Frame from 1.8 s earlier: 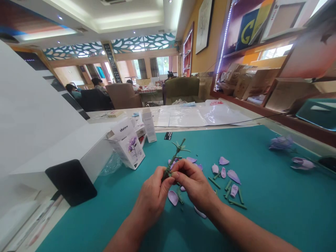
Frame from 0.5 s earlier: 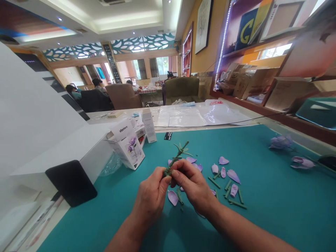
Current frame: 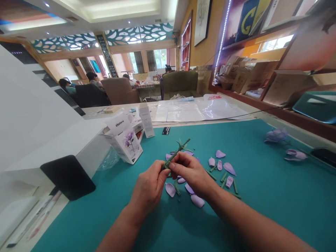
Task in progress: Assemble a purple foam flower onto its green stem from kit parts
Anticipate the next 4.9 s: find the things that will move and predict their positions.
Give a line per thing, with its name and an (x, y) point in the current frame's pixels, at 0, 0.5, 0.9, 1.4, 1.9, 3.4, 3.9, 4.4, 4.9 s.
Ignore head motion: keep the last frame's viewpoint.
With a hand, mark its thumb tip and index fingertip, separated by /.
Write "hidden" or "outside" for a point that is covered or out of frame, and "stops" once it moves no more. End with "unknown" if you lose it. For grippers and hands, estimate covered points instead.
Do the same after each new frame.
green flower stem with sepals: (173, 155) (172, 155) (151, 146) (150, 145) (164, 149) (170, 153) stops
small green connector piece: hidden hidden hidden hidden (173, 156) (171, 163) stops
left hand: (167, 168)/(168, 173) (164, 168)/(165, 173) (150, 159)/(151, 167) (149, 159)/(150, 168) (160, 164)/(162, 166) (165, 167)/(167, 171) stops
right hand: (166, 165)/(172, 169) (168, 161)/(171, 166) (177, 155)/(175, 158) (167, 163)/(166, 167) (173, 160)/(174, 160) (173, 161)/(175, 159) (172, 162)/(174, 161) stops

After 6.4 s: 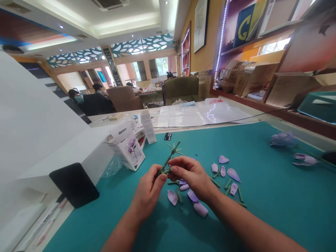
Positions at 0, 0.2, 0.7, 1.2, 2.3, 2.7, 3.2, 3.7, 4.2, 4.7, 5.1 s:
green flower stem with sepals: (168, 160) (169, 161) (170, 161) (171, 162) (167, 161) (168, 161) (168, 162) (159, 158) (158, 159) (161, 159) (162, 159)
small green connector piece: (167, 171) (167, 172) (168, 173) (169, 174) (166, 173) (166, 174) (167, 173) (162, 167) (161, 166) (163, 167) (164, 167)
left hand: (165, 172)/(166, 177) (166, 173)/(165, 181) (166, 174)/(167, 184) (166, 175)/(167, 182) (166, 174)/(166, 180) (166, 175)/(167, 180) (166, 174)/(166, 182) (161, 170)/(160, 174) (161, 170)/(161, 172) stops
right hand: (170, 168)/(169, 167) (167, 173)/(170, 172) (167, 175)/(171, 175) (167, 176)/(170, 175) (167, 173)/(170, 173) (167, 173)/(171, 174) (169, 171)/(172, 175) (192, 146)/(190, 150) (206, 185)/(202, 186) stops

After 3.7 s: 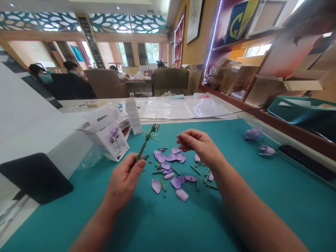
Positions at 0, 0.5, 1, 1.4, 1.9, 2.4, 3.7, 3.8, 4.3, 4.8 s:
green flower stem with sepals: (143, 148) (142, 149) (146, 150) (146, 150) (147, 151) (153, 143) (157, 145) (157, 145) (159, 146) (157, 143)
short green branch piece: hidden hidden hidden hidden hidden (175, 162) (162, 153) (162, 153) (161, 154) (162, 151)
left hand: (144, 160)/(144, 165) (145, 160)/(145, 162) (147, 162)/(146, 164) (147, 162)/(147, 163) (148, 162)/(149, 163) (155, 157)/(155, 163) (160, 156)/(158, 164) (160, 156)/(158, 164) (160, 156)/(161, 161) (160, 153)/(159, 158)
right hand: (178, 136)/(176, 141) (188, 174)/(184, 175) (189, 176)/(185, 176) (188, 175)/(183, 176) (198, 178)/(192, 179) (181, 168)/(176, 170) (164, 151)/(166, 155) (164, 151)/(166, 155) (163, 152)/(164, 157) (162, 149)/(164, 151)

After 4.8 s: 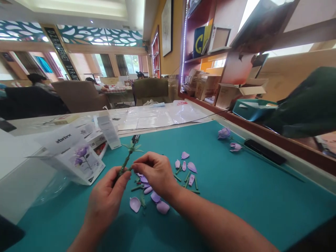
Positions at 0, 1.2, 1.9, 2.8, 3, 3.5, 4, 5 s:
green flower stem with sepals: (127, 160) (123, 159) (123, 161) (126, 163) (128, 164) (138, 169) (143, 175) (141, 175)
small green stem segment: hidden hidden hidden (169, 162) (159, 172) (149, 176) hidden hidden
left hand: (129, 171)/(130, 176) (126, 169)/(127, 175) (127, 169)/(127, 176) (127, 171)/(128, 178) (129, 172)/(129, 179) (138, 177)/(136, 186) (143, 181)/(137, 192) (140, 181)/(134, 193)
right hand: (131, 166)/(134, 167) (178, 156)/(175, 157) (175, 163)/(172, 161) (169, 161)/(170, 163) (162, 171)/(162, 173) (149, 175)/(152, 181) (144, 178)/(151, 186) (141, 179)/(149, 187)

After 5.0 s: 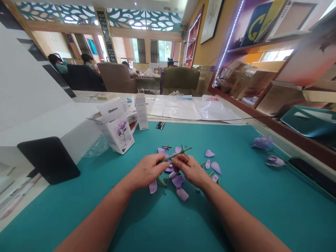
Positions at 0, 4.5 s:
green flower stem with sepals: (172, 157) (161, 146)
left hand: (170, 162)/(163, 171) (161, 153)/(155, 161)
right hand: (171, 160)/(176, 170) (183, 178)/(183, 181)

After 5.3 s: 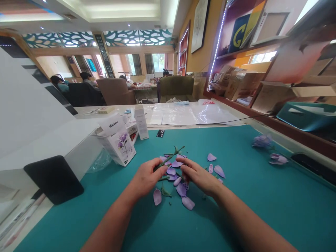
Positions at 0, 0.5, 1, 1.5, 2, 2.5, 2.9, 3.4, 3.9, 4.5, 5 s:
green flower stem with sepals: (169, 158) (173, 162) (176, 165) (177, 166) (177, 165) (178, 165) (176, 162) (176, 164) (176, 162) (174, 163) (171, 166)
left hand: (169, 165)/(164, 174) (174, 169)/(167, 177) (176, 171)/(175, 179) (176, 172)/(170, 181) (176, 173)/(171, 181) (176, 172)/(172, 180) (175, 170)/(168, 179) (175, 171)/(170, 179) (174, 170)/(171, 176) (176, 172)/(173, 171) (176, 175)/(168, 178)
right hand: (180, 168)/(175, 162) (181, 159)/(176, 165) (179, 163)/(180, 174) (177, 175)/(169, 161) (177, 175)/(169, 161) (176, 177)/(169, 160) (176, 172)/(173, 167) (177, 173)/(175, 167) (176, 173)/(175, 168) (177, 175)/(176, 168) (175, 176)/(175, 171)

